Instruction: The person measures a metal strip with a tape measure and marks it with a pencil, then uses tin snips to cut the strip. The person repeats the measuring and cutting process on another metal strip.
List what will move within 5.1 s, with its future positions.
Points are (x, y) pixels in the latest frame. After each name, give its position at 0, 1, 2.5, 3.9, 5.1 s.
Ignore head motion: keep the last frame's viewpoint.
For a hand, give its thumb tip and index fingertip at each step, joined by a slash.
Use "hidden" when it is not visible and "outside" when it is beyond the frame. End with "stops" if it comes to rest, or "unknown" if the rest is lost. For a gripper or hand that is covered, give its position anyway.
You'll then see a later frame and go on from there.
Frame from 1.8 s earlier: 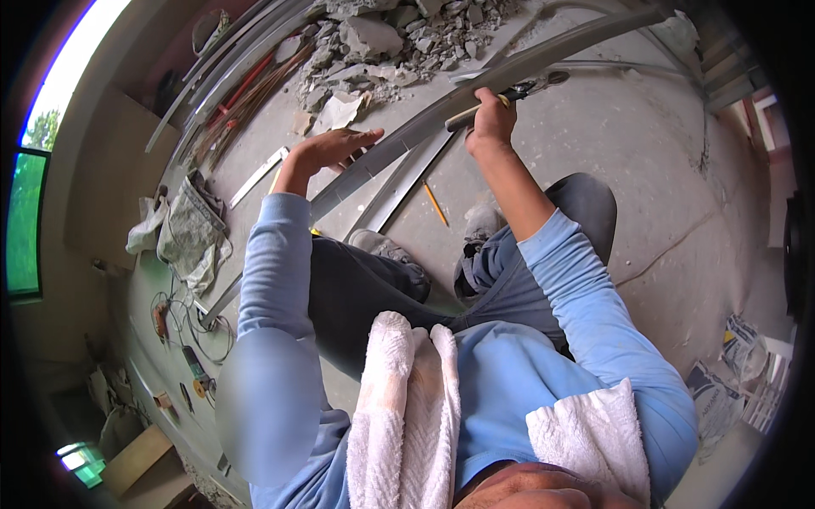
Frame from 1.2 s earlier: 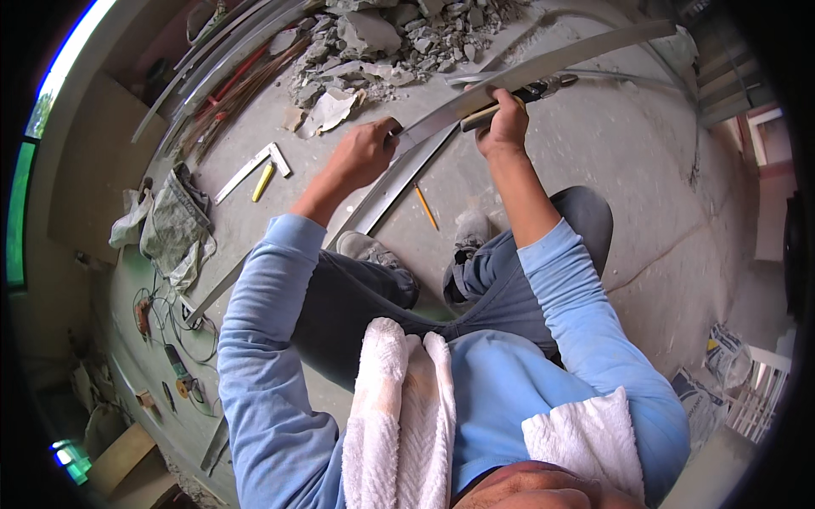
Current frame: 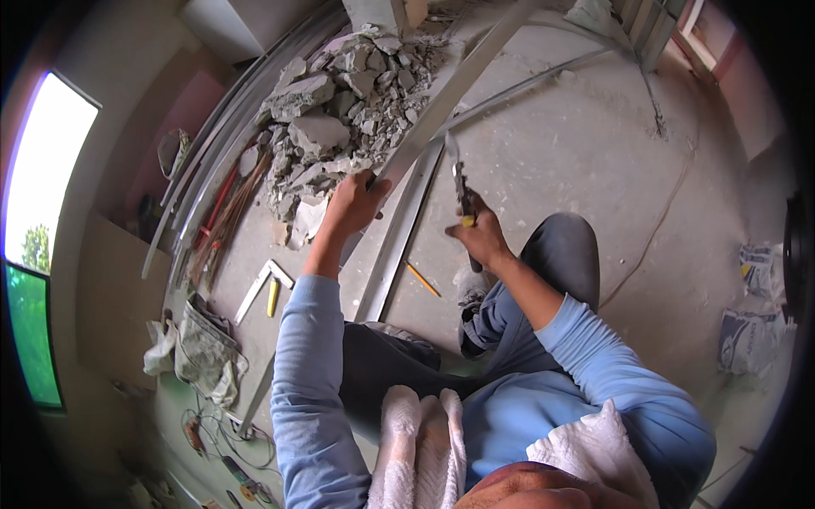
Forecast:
long silver metal strip: (400, 160) (418, 147) stops
yellow-handled tin snips: (462, 193) (440, 206) (438, 206) (444, 197) (440, 197)
left hand: (389, 183)/(373, 189) (419, 164)/(399, 173) (413, 164)/(393, 176) (423, 166)/(401, 175) (419, 163)/(399, 174)
right hand: (448, 225)/(458, 189) (443, 244)/(442, 208) (443, 242)/(446, 202) (449, 240)/(448, 209) (444, 234)/(449, 220)

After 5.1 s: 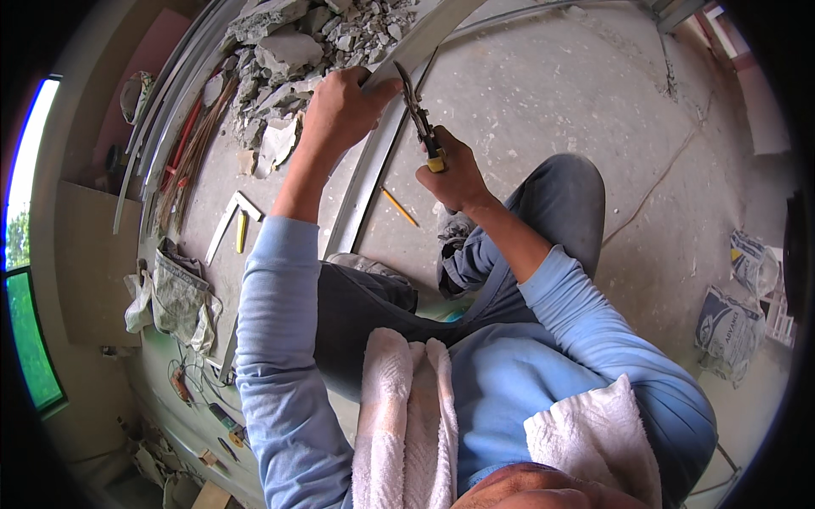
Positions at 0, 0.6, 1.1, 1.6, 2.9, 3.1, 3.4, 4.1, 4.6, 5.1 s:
long silver metal strip: (392, 69) (347, 113) (335, 104) (347, 94) (350, 109) (360, 107) (376, 104) (374, 105) (365, 110) (338, 91)
yellow-handled tin snips: (422, 123) (414, 116) (408, 124) (469, 79) (448, 62) (465, 46) (528, 3) (534, 10) (530, 13) (432, 112)
left hand: (398, 83)/(372, 97) (327, 147)/(310, 157) (313, 147)/(297, 153) (318, 145)/(317, 159) (328, 148)/(324, 166) (334, 149)/(326, 163) (345, 149)/(329, 167) (338, 147)/(323, 168) (335, 145)/(316, 161) (309, 130)/(295, 145)
right hand: (424, 167)/(431, 151) (414, 157)/(419, 139) (408, 176)/(397, 127) (427, 96)/(431, 72) (417, 74)/(414, 63) (445, 59)/(433, 46) outside (495, 1)/outside (487, 11)/(494, 5) (451, 166)/(445, 142)

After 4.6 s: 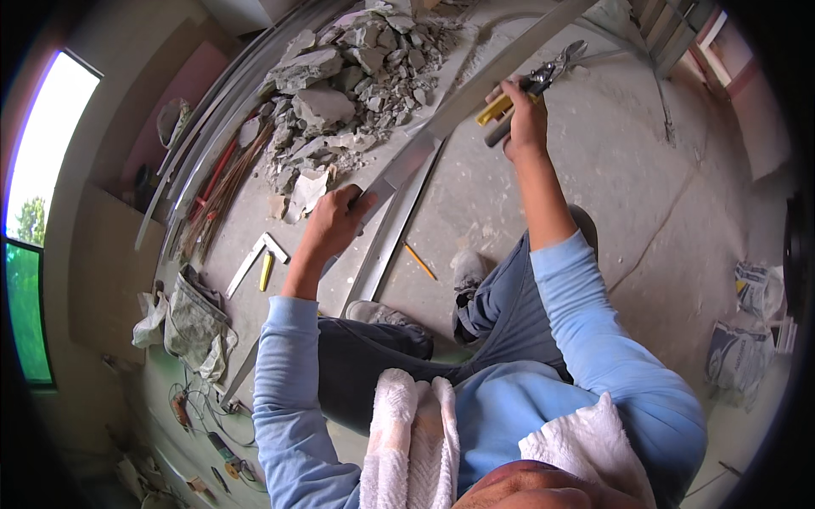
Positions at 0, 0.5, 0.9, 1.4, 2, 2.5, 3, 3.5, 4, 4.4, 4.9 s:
long silver metal strip: (400, 168) (378, 150) (392, 162) (392, 164) (393, 164) (394, 166) (390, 164) (386, 155) (385, 153) (382, 153) (388, 160)
yellow-handled tin snips: (536, 84) (455, 173) (459, 169) (462, 169) (463, 167) (465, 169) (462, 166) (462, 181) (439, 202) (439, 206) (433, 199)
left hand: (373, 196)/(354, 209) (351, 180)/(336, 193) (367, 191)/(348, 203) (367, 192)/(347, 205) (368, 192)/(349, 205) (370, 193)/(349, 205) (366, 191)/(349, 203) (364, 181)/(346, 192) (370, 172)/(354, 184) (367, 170)/(350, 183) (375, 176)/(357, 191)
right hand: (501, 84)/(506, 77) (469, 221)/(465, 200) (472, 212)/(469, 194) (477, 209)/(473, 188) (478, 206)/(477, 184) (480, 205)/(480, 191) (475, 203)/(476, 191) (471, 227)/(462, 202) (459, 241)/(448, 216) (458, 247)/(450, 229) (453, 242)/(446, 224)

